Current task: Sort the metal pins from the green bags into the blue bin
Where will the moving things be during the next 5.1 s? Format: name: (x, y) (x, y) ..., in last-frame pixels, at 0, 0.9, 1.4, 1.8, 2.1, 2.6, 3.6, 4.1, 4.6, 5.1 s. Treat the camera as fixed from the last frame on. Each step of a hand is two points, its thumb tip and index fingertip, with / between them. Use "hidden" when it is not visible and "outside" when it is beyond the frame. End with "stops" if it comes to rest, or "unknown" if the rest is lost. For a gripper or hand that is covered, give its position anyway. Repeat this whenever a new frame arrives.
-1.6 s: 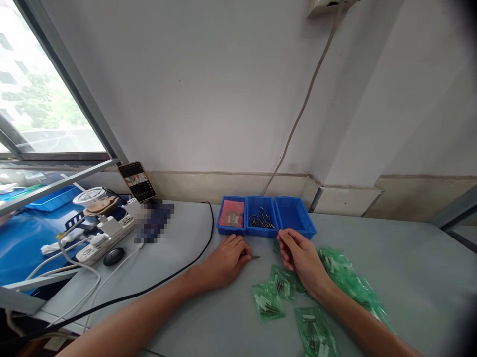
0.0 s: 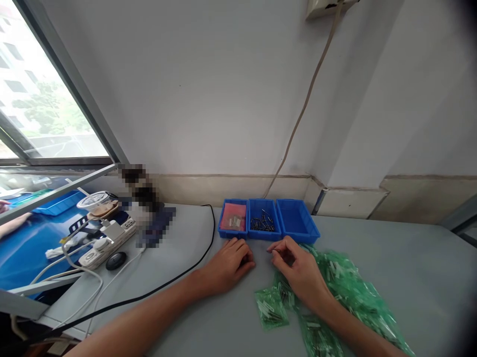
thin metal pin: (271, 251) (273, 233) (274, 232) (274, 241) (272, 244) (271, 241) (269, 243) (272, 237) stops
right hand: (272, 252)/(276, 256) (281, 240)/(272, 234) (279, 241)/(274, 234) (276, 243)/(273, 245) (274, 246)/(274, 249) (276, 244)/(270, 246) (275, 245)/(270, 245) (277, 240)/(275, 241) stops

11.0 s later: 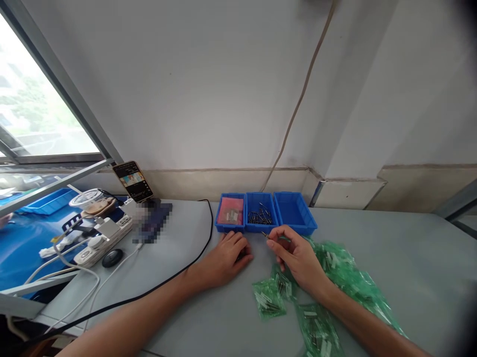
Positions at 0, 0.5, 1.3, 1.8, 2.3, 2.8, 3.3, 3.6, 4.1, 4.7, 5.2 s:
thin metal pin: hidden hidden hidden hidden (245, 259) (245, 258) (250, 257) (255, 256) stops
left hand: (251, 256)/(246, 256) (254, 258)/(249, 258) (254, 260)/(251, 256) (255, 263)/(247, 252) (256, 266)/(245, 251) (255, 267)/(248, 253) (254, 268)/(248, 254) (251, 258)/(249, 255) (250, 255)/(247, 257) stops
right hand: (266, 238)/(271, 241) (273, 229)/(277, 245) (273, 229)/(269, 231) (261, 251)/(255, 254) (260, 262)/(244, 263) (261, 263)/(245, 263) (267, 258)/(260, 268) (271, 258)/(264, 264) (263, 257)/(260, 260) (264, 251)/(262, 258) (265, 250)/(263, 257)

